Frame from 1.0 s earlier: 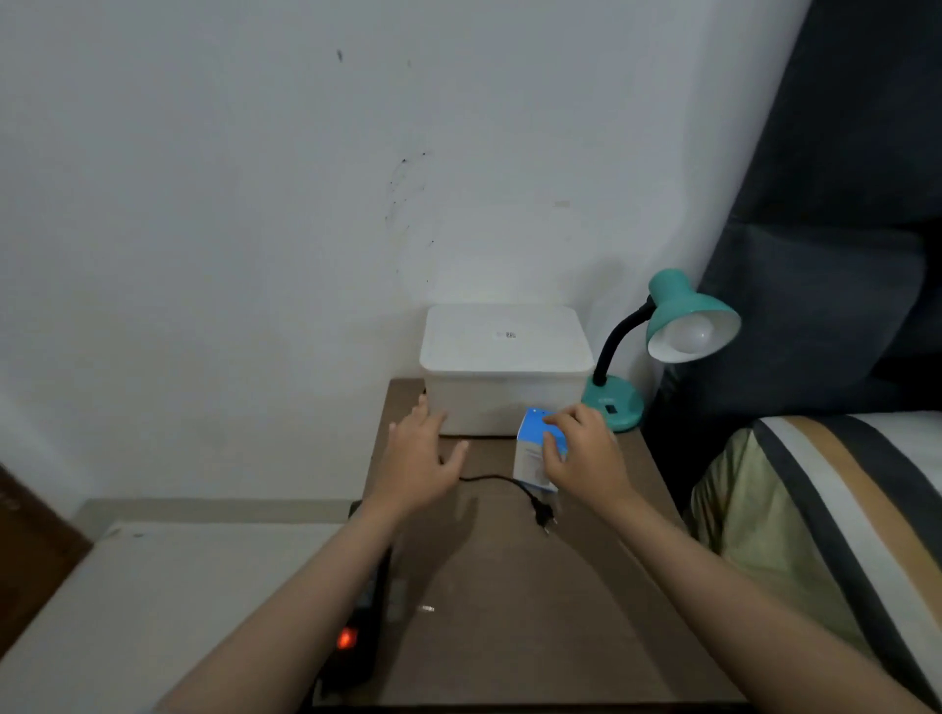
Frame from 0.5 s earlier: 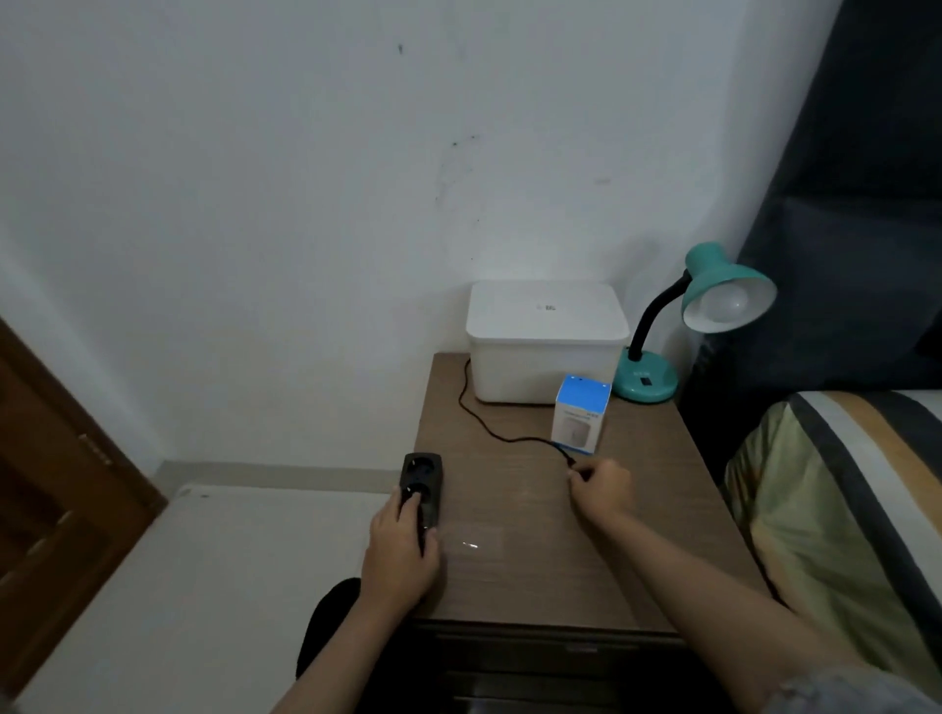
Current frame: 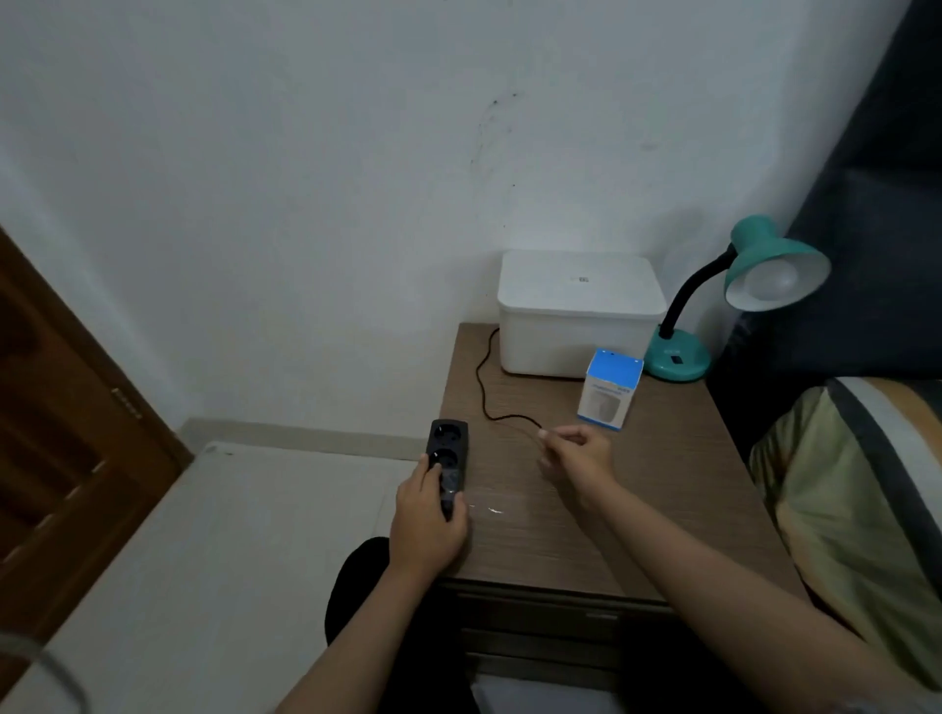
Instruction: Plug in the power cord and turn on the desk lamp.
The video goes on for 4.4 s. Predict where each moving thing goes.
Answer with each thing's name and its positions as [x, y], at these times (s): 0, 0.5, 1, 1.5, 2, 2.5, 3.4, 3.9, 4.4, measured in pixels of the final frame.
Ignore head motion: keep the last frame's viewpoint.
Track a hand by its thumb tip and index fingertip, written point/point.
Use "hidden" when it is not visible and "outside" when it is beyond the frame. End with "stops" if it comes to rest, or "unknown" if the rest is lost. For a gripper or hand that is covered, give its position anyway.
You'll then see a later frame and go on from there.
black power plug with cord: [551, 440] [474, 429] [450, 425] stops
left hand: [461, 496]/[438, 464] [461, 496]/[438, 465] [461, 497]/[438, 466] [462, 497]/[439, 467] [460, 498]/[438, 470] [518, 479]/[502, 452] [670, 396]/[655, 363] stops
right hand: [543, 433]/[548, 436] [468, 421]/[471, 411] [450, 426]/[448, 416] [449, 434]/[445, 427] [442, 436]/[450, 428] [571, 467]/[570, 457] [684, 379]/[685, 360] stops

